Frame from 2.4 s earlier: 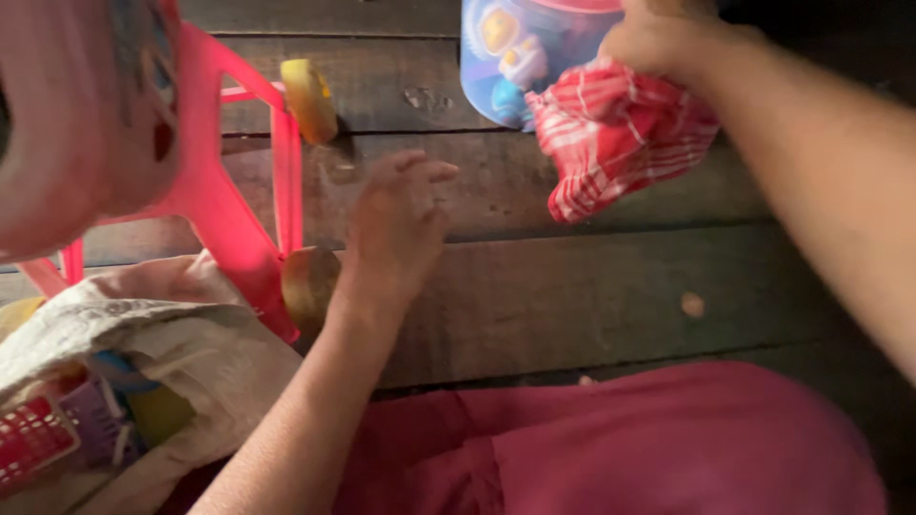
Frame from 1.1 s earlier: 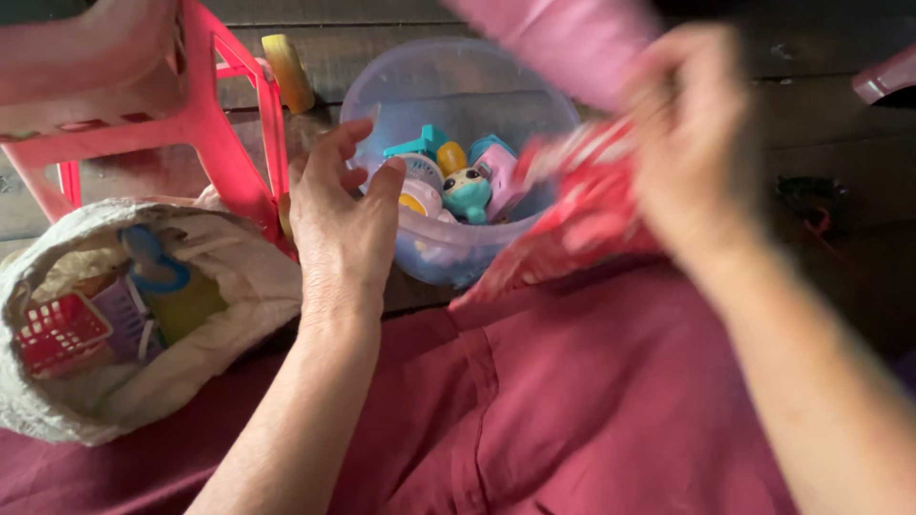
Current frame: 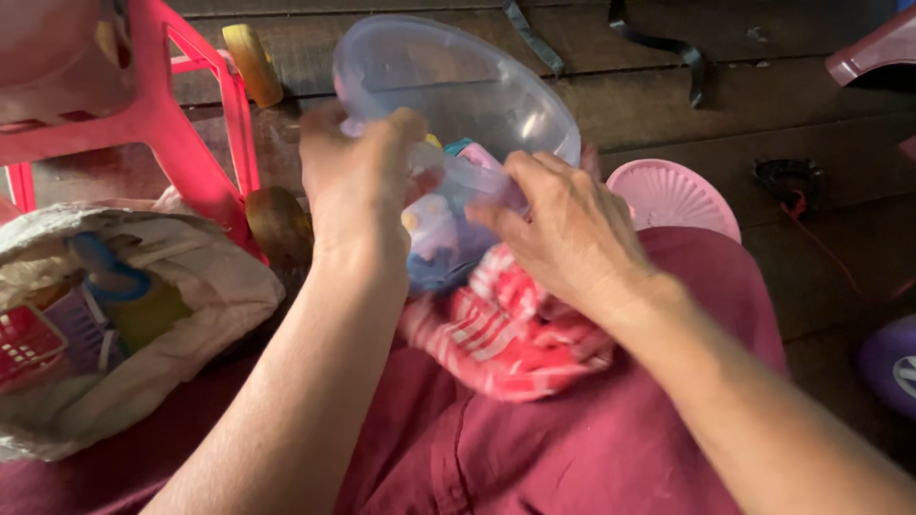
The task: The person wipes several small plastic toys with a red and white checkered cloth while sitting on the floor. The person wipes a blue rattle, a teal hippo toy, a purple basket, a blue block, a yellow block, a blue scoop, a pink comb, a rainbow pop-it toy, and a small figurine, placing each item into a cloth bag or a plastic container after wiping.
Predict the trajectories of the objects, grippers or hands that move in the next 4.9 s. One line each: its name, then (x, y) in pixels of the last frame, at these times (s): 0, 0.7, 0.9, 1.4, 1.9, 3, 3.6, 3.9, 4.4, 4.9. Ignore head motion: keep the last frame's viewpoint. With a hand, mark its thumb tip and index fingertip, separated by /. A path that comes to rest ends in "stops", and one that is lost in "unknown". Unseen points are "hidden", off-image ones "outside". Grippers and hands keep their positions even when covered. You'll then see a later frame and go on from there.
red and white checkered cloth: (508, 332) (529, 306) (553, 327) (552, 316) (568, 300) (503, 207) (498, 212) (466, 217) (467, 212) (475, 258)
translucent plastic bucket: (455, 143) (455, 186) (472, 193) (457, 164) (456, 136) (350, 110) (344, 118) (298, 99) (280, 107) (270, 97)
rainbow pop-it toy: hidden hidden hidden hidden (458, 194) (409, 233) (409, 233) (409, 233) (409, 233) (404, 224)
small white toy fan: hidden (438, 148) (453, 153) hidden hidden (428, 213) stops
left hand: (411, 121)/(364, 99) (326, 186)/(370, 206) (366, 214)/(403, 225) (352, 171)/(368, 190) (293, 178)/(318, 195) (368, 297)/(362, 284) (366, 297)/(361, 284) (367, 289)/(363, 274) (379, 242)/(361, 215) (398, 234)/(371, 221)
right hand: (472, 233)/(503, 181) (562, 160)/(557, 194) (572, 177)/(575, 213) (582, 174)/(563, 205) (602, 193)/(554, 227) (458, 48)/(504, 37) (425, 58)/(472, 31) (378, 96)/(400, 61) (389, 104)/(400, 50) (439, 218)/(446, 201)

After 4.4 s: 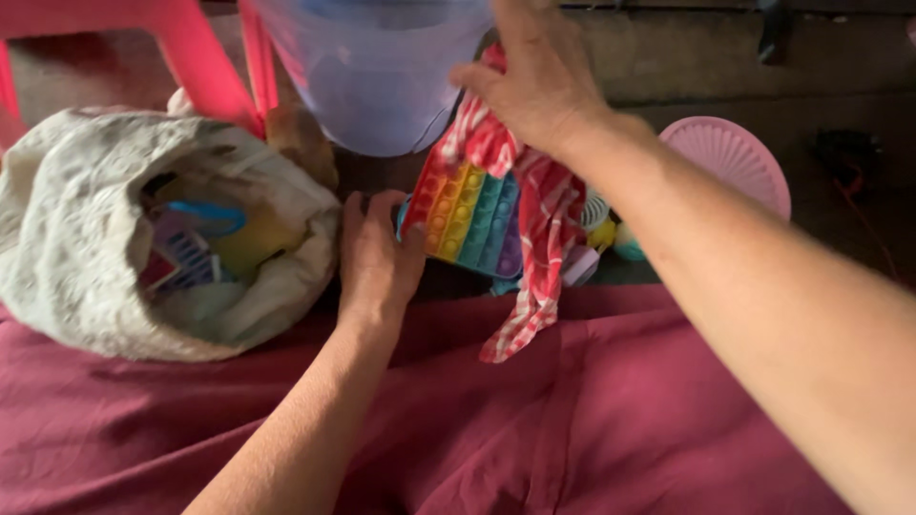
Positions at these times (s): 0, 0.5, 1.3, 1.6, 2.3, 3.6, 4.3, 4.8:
red and white checkered cloth: (537, 207) (523, 255) (404, 214) (490, 147) (553, 136) (421, 181) (558, 119) (473, 146)
translucent plastic bucket: (375, 60) (382, 86) stops
rainbow pop-it toy: (467, 217) (450, 209) (399, 131) (439, 241) (463, 229) (481, 291) (465, 248) (429, 266)
left hand: (419, 227)/(400, 193) (436, 218)/(404, 199) (422, 207)/(433, 170) (437, 269)/(438, 202) (434, 262)/(431, 205) (397, 205)/(427, 176) (381, 192)/(459, 170) (372, 183)/(444, 168)
right hand: (465, 67)/(491, 2) (489, 207)/(495, 187) (416, 234)/(440, 139) (501, 162)/(513, 146) (562, 128)/(566, 119) (492, 139)/(482, 86) (555, 125)/(590, 88) (467, 206)/(509, 155)

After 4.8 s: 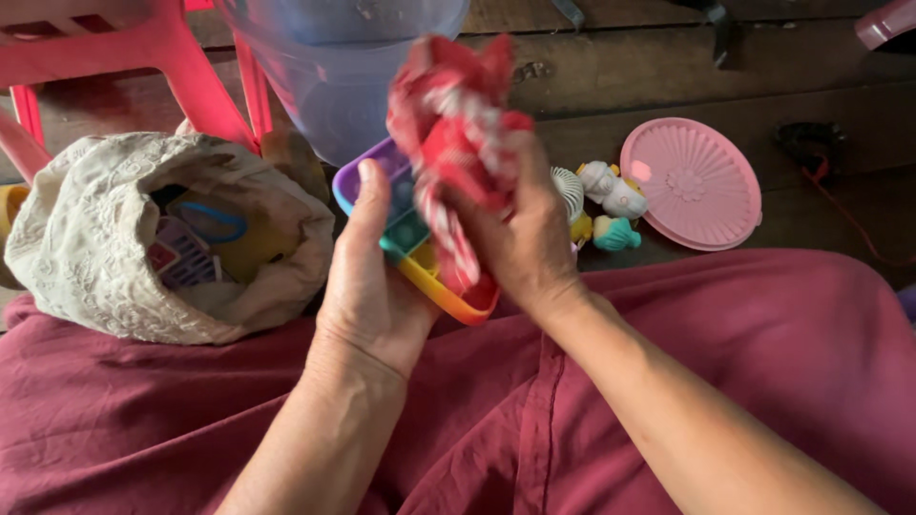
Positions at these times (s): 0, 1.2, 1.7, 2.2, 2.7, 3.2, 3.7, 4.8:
red and white checkered cloth: (451, 132) (475, 181) (444, 145) (543, 99) (533, 126) (525, 130) (481, 151) (448, 143)
rainbow pop-it toy: (412, 236) (409, 249) (418, 241) (433, 179) (455, 207) (462, 177) (428, 242) (431, 234)
left hand: (358, 165)/(426, 153) (315, 183)/(413, 174) (371, 143)/(434, 132) (365, 138)/(413, 130) (390, 177)/(424, 168) (450, 191)/(430, 175) (368, 177)/(440, 177) (388, 162)/(445, 155)
right hand: (449, 187)/(485, 139) (486, 184)/(502, 104) (435, 205)/(427, 137) (524, 105)/(554, 32) (549, 143)/(562, 92) (560, 118)/(513, 121) (514, 134)/(483, 101) (445, 201)/(448, 110)

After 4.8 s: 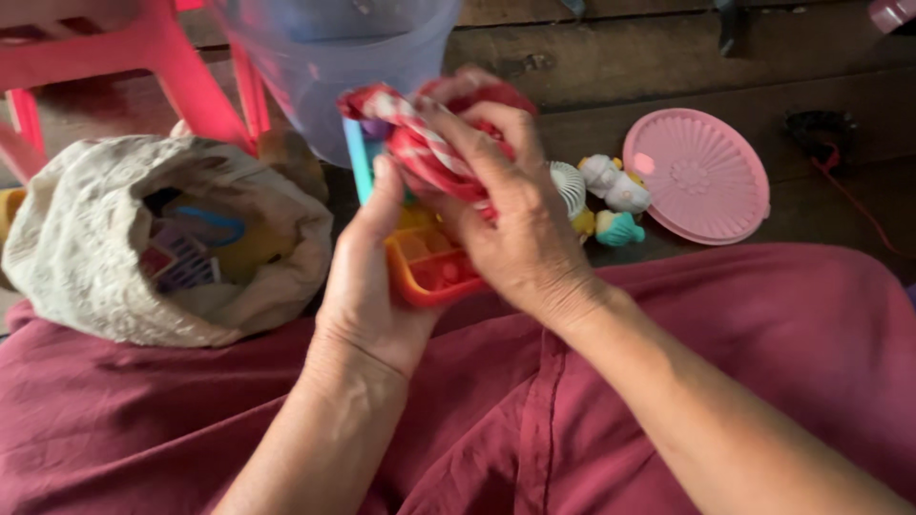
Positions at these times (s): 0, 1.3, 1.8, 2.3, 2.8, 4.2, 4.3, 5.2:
red and white checkered cloth: (437, 143) (569, 118) (497, 166) (634, 119) (672, 137) (749, 106) (714, 108) (622, 164)
rainbow pop-it toy: (422, 236) (495, 172) (442, 242) (430, 248) (434, 274) (416, 228) (416, 228) (399, 206)
teal toy with pink panel: hidden hidden hidden hidden (514, 246) (426, 312) stops
left hand: (376, 165)/(435, 155) (431, 186)/(409, 193) (438, 184)/(470, 166) (420, 227)/(430, 198) (430, 261)/(409, 219) (385, 224)/(388, 175) (389, 238)/(382, 190) (392, 220)/(371, 182)
right hand: (435, 202)/(436, 109) (568, 117)/(510, 119) (509, 150)/(481, 116) (700, 31)/(676, 41) (782, 15)/(739, 50) (843, 33)/(820, 28) (799, 50)/(781, 33) (670, 84)/(667, 44)

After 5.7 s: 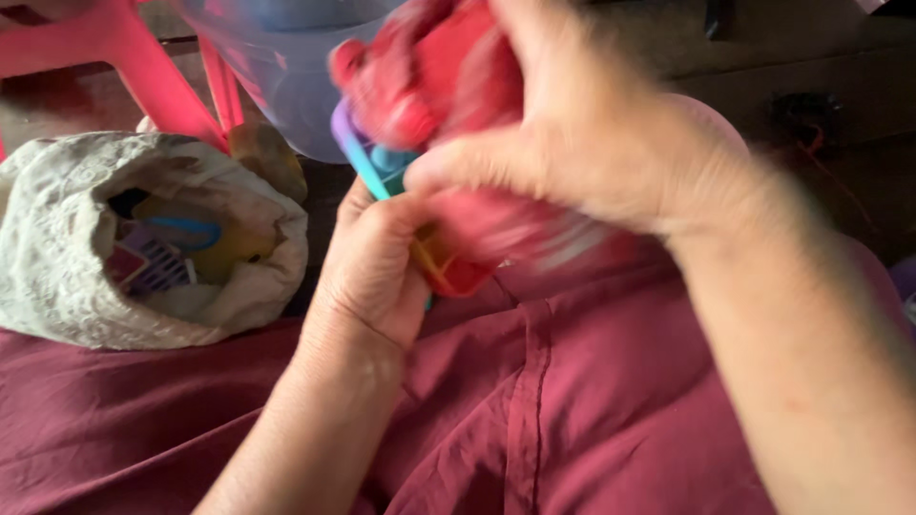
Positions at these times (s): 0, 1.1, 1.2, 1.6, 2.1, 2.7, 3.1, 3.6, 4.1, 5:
red and white checkered cloth: (437, 93) (394, 124) (454, 118) (545, 37) (393, 168) (523, 130) (417, 178) (573, 165) (447, 159) (373, 187)
rainbow pop-it toy: (415, 215) (427, 248) (436, 230) (429, 246) (457, 301) (436, 225) (432, 263) (461, 197) (409, 258) (429, 298)
left hand: (430, 191)/(429, 142) (431, 222)/(429, 146) (435, 232)/(434, 154) (427, 268)/(433, 186) (410, 201)/(434, 176) (413, 218)/(432, 190) (415, 204)/(430, 170) (415, 209)/(376, 184) (326, 171)/(431, 159) (389, 180)/(428, 168)
right hand: (451, 170)/(451, 25) (489, 169)/(457, 119) (525, 152)/(498, 98) (569, 108)/(592, 44) (419, 273)/(417, 110) (543, 154)/(526, 103) (460, 215)/(453, 164) (527, 183)/(504, 153) (448, 193)/(453, 137) (434, 225)/(418, 155)

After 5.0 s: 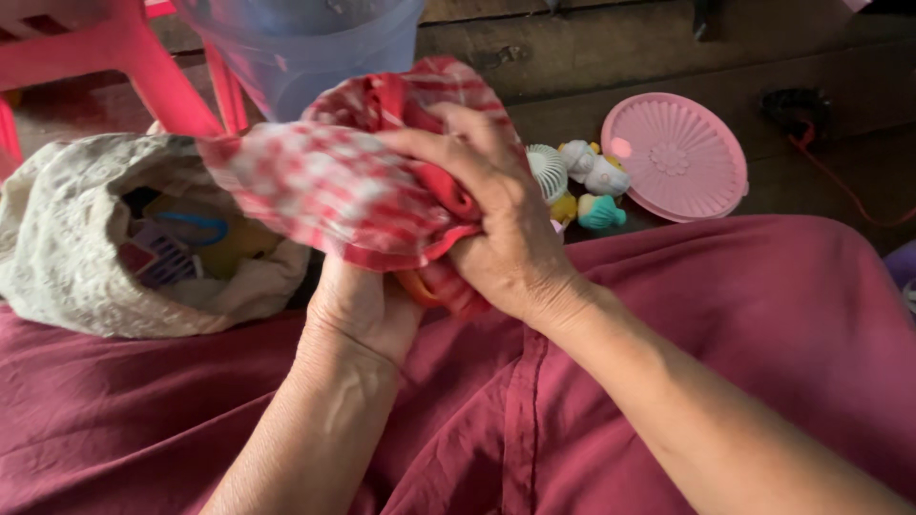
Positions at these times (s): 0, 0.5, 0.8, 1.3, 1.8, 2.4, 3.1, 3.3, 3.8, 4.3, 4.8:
red and white checkered cloth: (365, 179) (505, 127) (446, 171) (445, 167) (468, 147) (444, 161) (504, 155) (461, 180) (548, 150) (552, 136) (686, 121)
rainbow pop-it toy: (422, 286) (384, 209) (403, 225) (392, 209) (399, 209) (391, 201) (406, 187) (411, 245) (409, 212) outside (410, 88)
left hand: (380, 172)/(419, 162) (362, 161)/(413, 143) (381, 176)/(423, 166) (403, 186)/(431, 177) (364, 170)/(416, 156) (355, 171)/(411, 158) (393, 182)/(350, 161) (342, 168)/(406, 157) (353, 201)/(354, 159) outside (372, 57)/(379, 14)
right hand: (426, 215)/(408, 146) (503, 123)/(496, 79) (440, 184)/(444, 153) (445, 144)/(464, 74) (453, 177)/(473, 99) (445, 174)/(468, 108) (514, 139)/(481, 139) (461, 177)/(468, 108) (564, 122)/(548, 107) (580, 133)/(569, 123) (708, 105)/(707, 84)

